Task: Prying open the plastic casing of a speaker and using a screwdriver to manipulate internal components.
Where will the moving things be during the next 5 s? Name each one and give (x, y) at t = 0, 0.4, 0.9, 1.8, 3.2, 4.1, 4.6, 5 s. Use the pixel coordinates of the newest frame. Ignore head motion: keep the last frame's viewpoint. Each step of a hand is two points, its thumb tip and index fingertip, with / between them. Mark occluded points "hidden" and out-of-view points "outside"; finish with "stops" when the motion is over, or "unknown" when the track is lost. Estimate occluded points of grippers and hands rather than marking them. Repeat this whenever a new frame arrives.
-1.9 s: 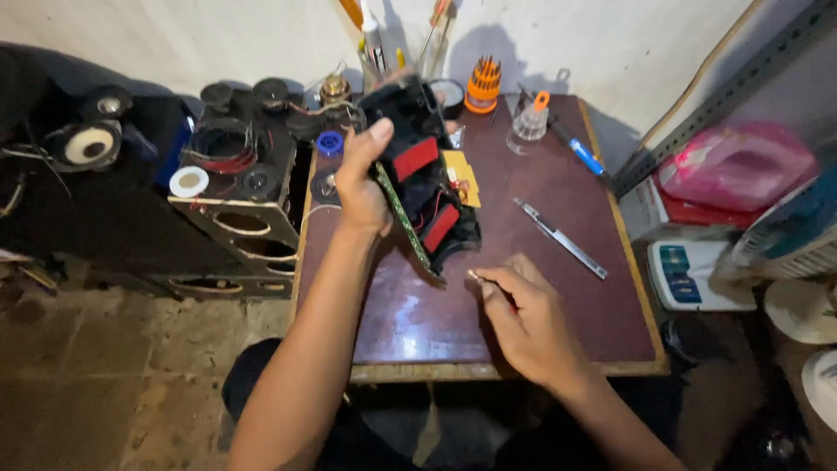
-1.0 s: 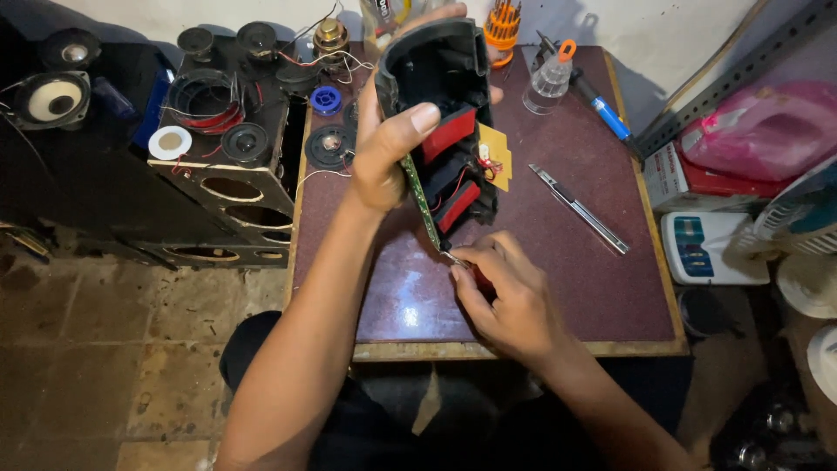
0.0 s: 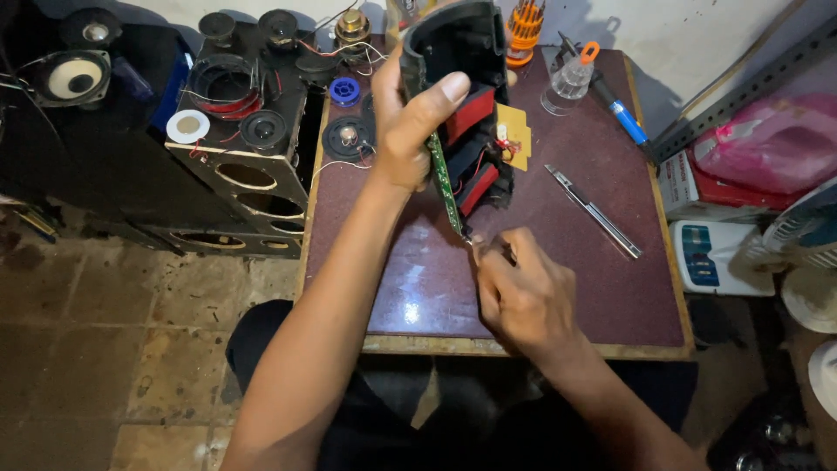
small red-handled screwdriver: (479, 251) (498, 262) (491, 259) (499, 258) (514, 240) (522, 227) stops
left hand: (459, 86)/(466, 20) (444, 75)/(451, 43) (441, 69)/(447, 33) (448, 71)/(462, 38) (444, 47)/(444, 44) (416, 39)/outside (432, 36)/outside (436, 34)/outside
right hand: (485, 249)/(489, 266) (482, 253)/(479, 237) (478, 255)/(474, 235) (468, 246)/(484, 249) (499, 233)/(492, 239) (502, 226)/(496, 233) (508, 222)/(500, 220) (509, 223)/(500, 223)

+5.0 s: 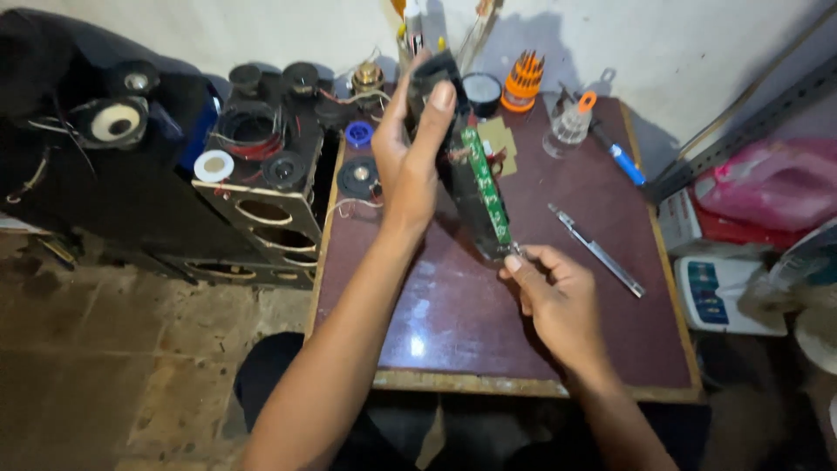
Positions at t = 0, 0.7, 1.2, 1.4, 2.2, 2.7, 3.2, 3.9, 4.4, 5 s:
small red-handled screwdriver: (528, 259) (508, 274) (491, 270) (487, 262) (482, 269) (483, 268) (505, 276) (489, 258) stops
left hand: (445, 95)/(424, 49) (413, 85)/(439, 49) (469, 74)/(514, 32) (457, 72)/(499, 35) (465, 93)/(503, 46) (462, 90)/(499, 51) (457, 84)/(498, 45) (459, 79)/(502, 46) stops
right hand: (513, 260)/(505, 260) (487, 269)/(486, 263) (488, 271)/(478, 256) (488, 270)/(479, 252) (474, 274)/(472, 247) (477, 267)/(473, 247) (492, 272)/(488, 256) (463, 250)/(458, 247) (464, 247)/(459, 254) (464, 250)/(457, 253)

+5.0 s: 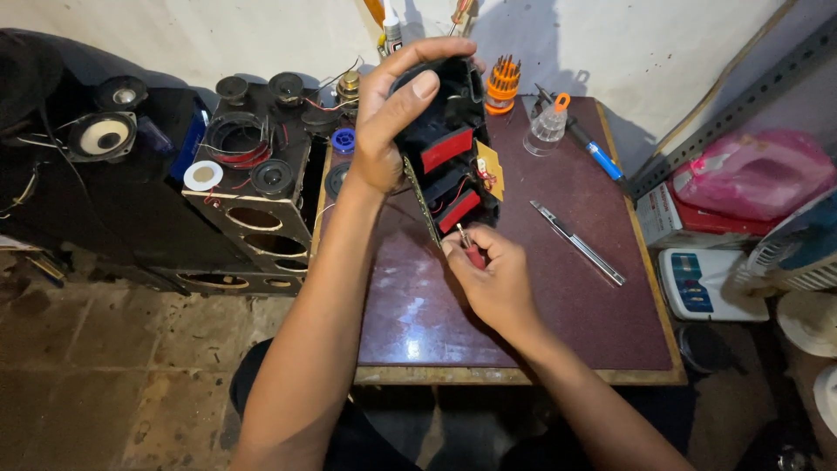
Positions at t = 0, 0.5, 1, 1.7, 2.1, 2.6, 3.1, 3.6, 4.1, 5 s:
black plastic speaker casing with circuit board: (447, 149) (448, 152) (440, 146) (440, 148) (437, 149) (446, 148) (445, 145) (441, 144) (432, 139) (423, 136)
small red-handled screwdriver: (472, 251) (467, 251) (469, 253) (457, 254) (490, 246) (487, 276) (484, 275) (468, 271) (481, 269) (485, 271)
left hand: (429, 82)/(471, 50) (437, 88)/(475, 52) (421, 80)/(462, 48) (416, 78)/(457, 50) (411, 76)/(456, 51) (434, 77)/(461, 48) (427, 73)/(456, 49) (418, 74)/(443, 51) (403, 72)/(435, 58) (388, 66)/(426, 54)
right hand: (448, 247)/(442, 251) (447, 245)/(447, 255) (444, 246)/(440, 242) (443, 250)/(446, 246) (471, 240)/(465, 261) (474, 272)/(471, 256) (471, 273)/(468, 259) (464, 284)/(474, 287) (471, 271)/(469, 260) (475, 269)/(471, 261)

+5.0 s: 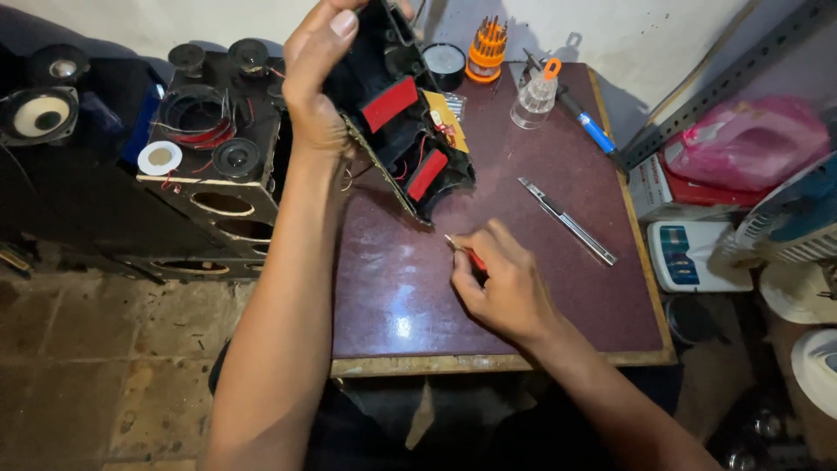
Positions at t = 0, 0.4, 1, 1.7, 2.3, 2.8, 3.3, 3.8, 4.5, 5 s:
black plastic speaker casing with circuit board: (396, 110) (407, 114) (410, 116) (417, 115) (418, 116) (417, 117) (418, 114) (418, 116) (418, 120) (418, 122)
small red-handled screwdriver: (471, 256) (467, 253) (461, 252) (470, 255) (466, 254) (464, 253) (481, 254) (483, 252) (478, 250) (489, 249)
left hand: (350, 26)/(395, 10) (366, 30)/(406, 13) (367, 36)/(414, 15) (378, 31)/(421, 24) (379, 33)/(417, 17) (380, 34)/(421, 17) (379, 32)/(421, 16) (366, 32)/(409, 8) (386, 49)/(421, 25) (382, 55)/(411, 18)
right hand: (460, 255)/(456, 246) (454, 254)/(451, 240) (457, 255)/(456, 253) (455, 251)/(452, 238) (452, 252)/(450, 239) (463, 252)/(454, 240) (466, 246)/(461, 239) (468, 245)/(462, 233) (465, 247)/(461, 236) (471, 241)/(463, 229)

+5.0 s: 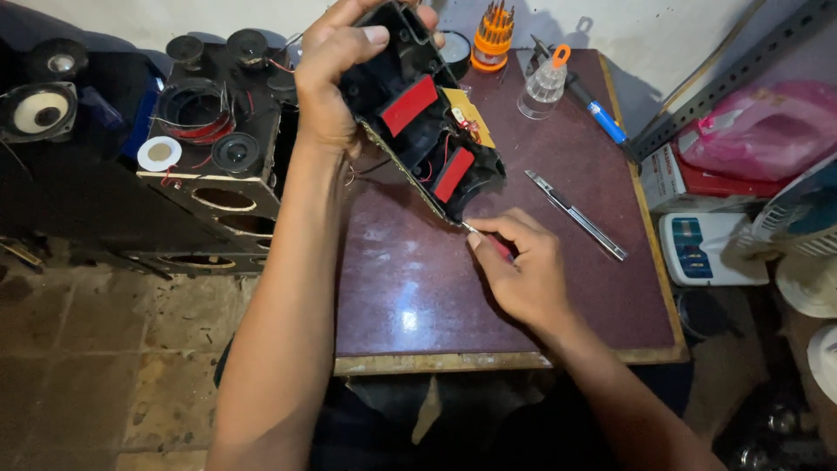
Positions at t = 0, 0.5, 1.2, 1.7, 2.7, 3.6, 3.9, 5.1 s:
black plastic speaker casing with circuit board: (418, 114) (426, 118) (422, 117) (422, 118) (424, 114) (438, 113) stops
small red-handled screwdriver: (494, 245) (503, 254) (501, 246) (502, 254) (473, 233) (511, 240) (509, 233) (515, 218)
left hand: (380, 43)/(410, 3) (387, 50)/(423, 6) (383, 49)/(418, 3) (381, 52)/(416, 2) (388, 43)/(415, 6) (398, 22)/outside (400, 12)/outside (397, 18)/outside
right hand: (475, 236)/(467, 223) (480, 242)/(468, 229) (483, 240)/(472, 227) (477, 246)/(465, 232) (487, 251)/(470, 224) (484, 231)/(489, 226) (473, 222)/(490, 215) (479, 214)/(524, 234)

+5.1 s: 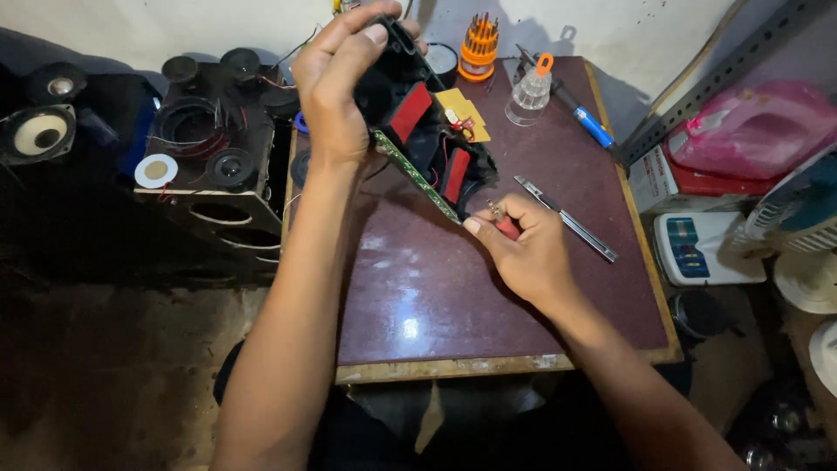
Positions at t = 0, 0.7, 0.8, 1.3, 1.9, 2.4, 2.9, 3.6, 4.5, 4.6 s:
small red-handled screwdriver: (505, 224) (504, 229) (504, 228) (503, 224) (498, 231) (496, 245) (492, 243) (490, 232) stops
right hand: (470, 221)/(514, 239) (470, 223)/(502, 243) (473, 221)/(507, 243) (468, 223)/(511, 243) (466, 223)/(503, 248) (467, 230)/(463, 222) (468, 227)/(474, 222) stops

